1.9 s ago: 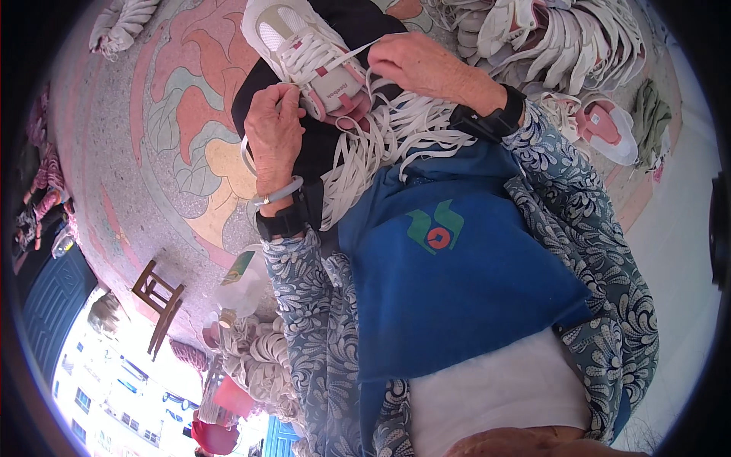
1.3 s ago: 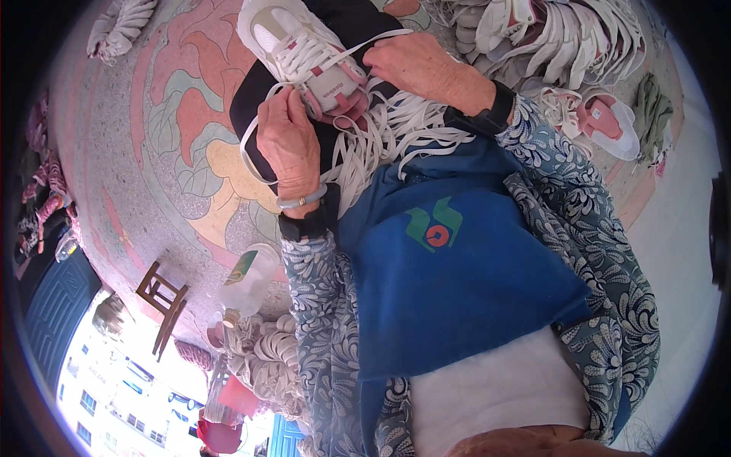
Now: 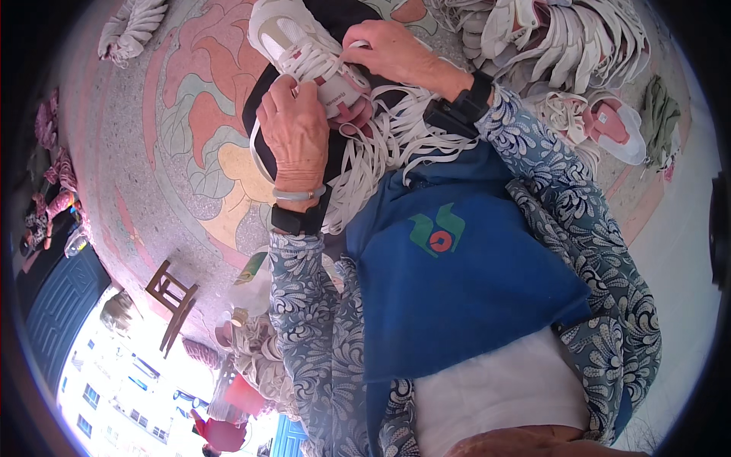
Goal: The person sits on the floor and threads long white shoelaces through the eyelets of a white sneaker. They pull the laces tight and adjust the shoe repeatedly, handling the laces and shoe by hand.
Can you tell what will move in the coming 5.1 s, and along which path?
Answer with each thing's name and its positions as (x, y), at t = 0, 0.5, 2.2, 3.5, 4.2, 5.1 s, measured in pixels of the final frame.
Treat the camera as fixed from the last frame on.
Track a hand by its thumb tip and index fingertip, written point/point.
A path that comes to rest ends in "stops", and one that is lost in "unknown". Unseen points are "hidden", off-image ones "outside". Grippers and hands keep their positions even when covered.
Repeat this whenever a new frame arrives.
long white shoelace: (315, 64) (308, 70) (347, 118) (352, 118) (359, 117) (347, 101)
left hand: (311, 99)/(311, 89) (357, 103)/(353, 99) (333, 110)/(367, 110) (321, 97)/(315, 100) (301, 109)/(301, 108) (378, 128)/(395, 132)
right hand: (348, 56)/(351, 53) (353, 84)/(351, 65) (385, 265)/(381, 261) (383, 164)/(393, 181) (379, 170)/(390, 190) (371, 109)/(368, 118)

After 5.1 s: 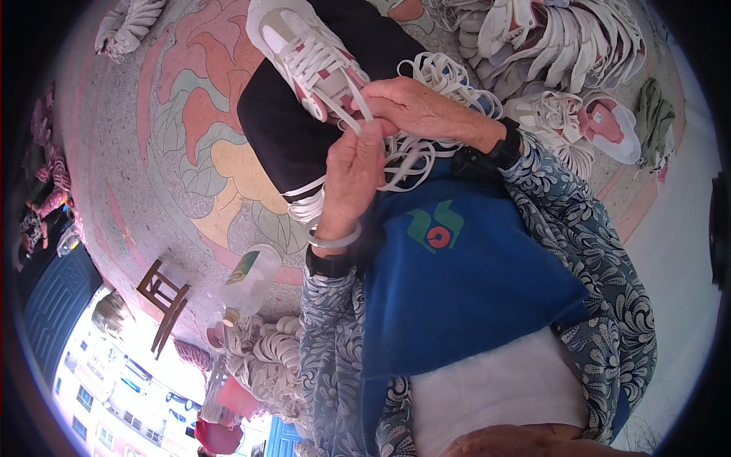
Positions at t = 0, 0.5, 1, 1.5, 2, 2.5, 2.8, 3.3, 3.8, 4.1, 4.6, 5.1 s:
long white shoelace: (343, 97) (337, 99) (312, 80) (313, 72) (314, 69) (314, 71) (313, 70) (315, 68) (313, 69) (309, 73) (307, 70) (304, 59)
left hand: (375, 124)/(391, 129) (366, 153)/(347, 132) (189, 228)/(204, 232) (140, 311)/(138, 302) (294, 126)/(299, 123) (295, 109)/(291, 108) (296, 103)/(291, 106) (298, 100)/(299, 107) (301, 95)/(298, 100) (301, 93)/(295, 99) (311, 100)/(300, 94) (303, 91)/(302, 83)
right hand: (367, 106)/(363, 115) (338, 110)/(324, 125) (401, 13)/(388, 18) outside (395, 77)/(381, 69) (380, 59)/(380, 51) (377, 57)/(381, 57) (364, 60)/(369, 56) (360, 66)/(369, 62) (354, 65)/(369, 64) (340, 63)/(348, 56) (346, 71)/(343, 59)

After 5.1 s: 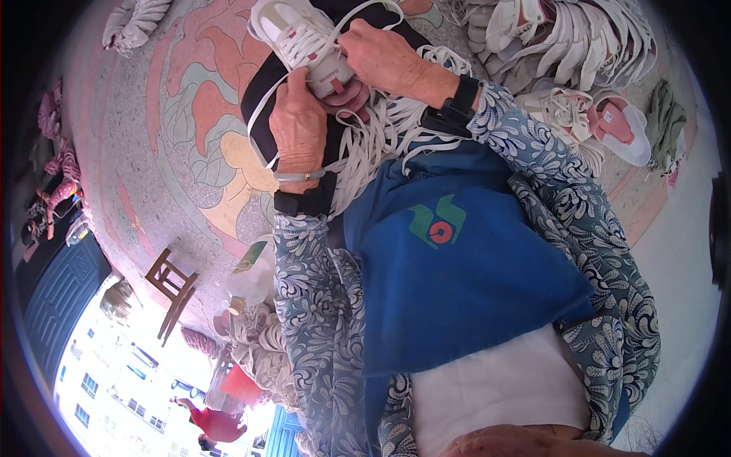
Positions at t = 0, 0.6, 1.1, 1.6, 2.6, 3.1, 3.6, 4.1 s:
long white shoelace: (308, 53) (309, 51) (316, 79) (324, 71) (324, 73) (320, 64) stops
left hand: (308, 84)/(306, 76) (318, 94)/(314, 91) (380, 187)/(369, 181) (320, 100)/(347, 93) (326, 142)/(346, 156) (261, 112)/(282, 105) (334, 83)/(343, 79) (308, 114)/(315, 110)
right hand: (351, 64)/(348, 53) (354, 78)/(352, 65) (360, 138)/(356, 138) (334, 183)/(343, 178) (367, 82)/(359, 103) (394, 26)/(380, 26) (382, 51)/(380, 39) (382, 64)/(384, 59)

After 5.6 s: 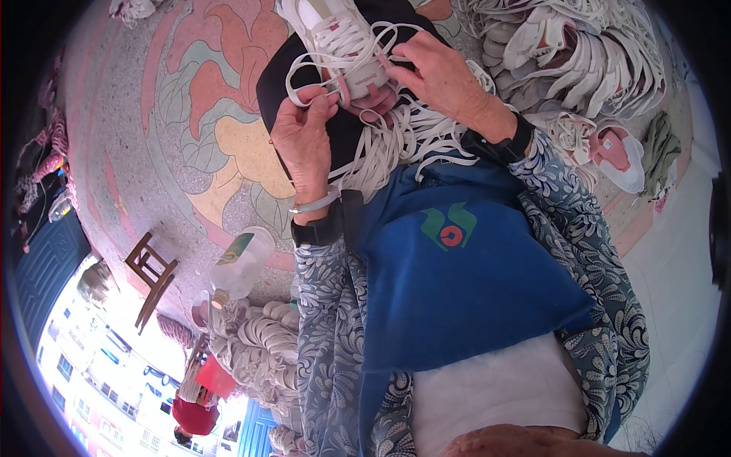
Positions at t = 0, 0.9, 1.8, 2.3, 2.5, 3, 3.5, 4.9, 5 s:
white and pink sneaker upper with laces: (340, 48) (335, 32) (331, 30) (333, 19) (335, 15) (342, 27) (341, 29) (356, 37) (357, 37)
long white shoelace: (340, 53) (352, 46) (339, 47) (347, 42) (349, 36) (348, 42) (349, 47) (358, 41) (358, 41)
left hand: (324, 95)/(322, 89) (331, 70)/(327, 75) (348, 84)/(334, 78) (340, 75)/(339, 72) (345, 72)/(334, 71) (377, 99)/(364, 103) (387, 102)/(386, 86) (390, 86)/(378, 77) (390, 84)/(379, 75)
right hand: (394, 68)/(401, 58) (405, 63)/(391, 51) (374, 43)/(371, 36) (358, 79)/(354, 73) (365, 72)/(363, 64) (387, 46)/(393, 21) (401, 83)/(396, 52) (436, 133)/(439, 126) (437, 133)/(439, 125)

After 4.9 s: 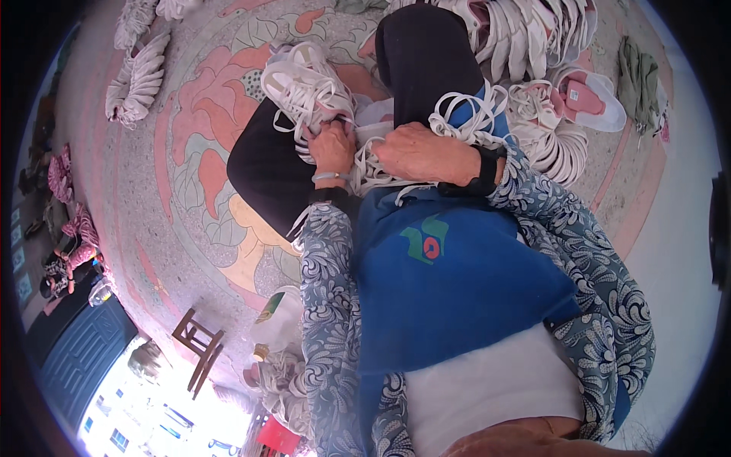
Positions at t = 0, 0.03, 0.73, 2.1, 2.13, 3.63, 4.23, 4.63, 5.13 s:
white and pink sneaker upper with laces: (306, 101) (306, 101) (292, 125) (338, 96) (338, 95) (360, 176) (279, 107) (267, 120) (240, 79)
long white shoelace: (311, 103) (311, 103) (300, 126) (360, 102) (361, 101) (379, 244) (333, 112) (292, 129) (266, 76)
white and pink sneaker upper without laces: (311, 59) (311, 59) (311, 59) hidden hidden (240, 156) (178, 124) (204, 144) (160, 100)
left hand: (351, 132)/(339, 128) (351, 130)/(339, 126) (335, 154)/(328, 153) (361, 167)/(365, 164) (356, 168)/(360, 166) (266, 203)/(248, 194) (186, 155)/(171, 134) (228, 178)/(215, 161) (164, 118)/(156, 101)
right hand: (389, 160)/(389, 152) (389, 160)/(390, 152) (391, 166)/(387, 153) (354, 93)/(339, 91) (356, 92)/(340, 92) (381, 168)/(357, 154) (335, 34)/(284, 39) (279, 100)/(246, 93) (250, 9)/(223, 16)

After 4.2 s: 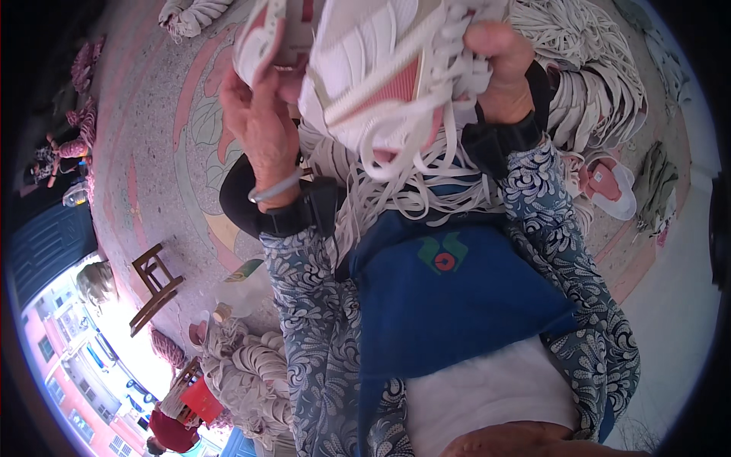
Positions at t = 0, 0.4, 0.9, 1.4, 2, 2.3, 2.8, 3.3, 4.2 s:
white and pink sneaker upper with laces: (388, 74) (361, 81) (353, 33) (375, 60) (407, 166) (398, 151) (409, 113) (371, 47) (415, 104)
long white shoelace: (434, 103) (382, 100) (381, 43) (398, 77) (419, 216) (416, 193) (413, 129) (406, 62) hidden
white and pink sneaker upper without laces: (272, 40) (282, 73) (252, 8) (291, 40) (344, 100) (328, 98) (285, 96) (277, 93) (317, 79)
left hand: (265, 73)/(253, 48) (282, 119)/(272, 97) (252, 30)/(248, 11) (275, 89)/(275, 84) (355, 161)/(335, 142) (349, 153)/(329, 139) (296, 137)/(293, 129) (296, 139)/(289, 131) (339, 132)/(316, 121)
right hand: (480, 46)/(436, 24) (394, 69)/(361, 46) outside (406, 41)/(383, 20) (425, 193)/(394, 129) (412, 166)/(396, 131) (425, 119)/(416, 90) (362, 112)/(344, 79) (420, 157)/(419, 146)

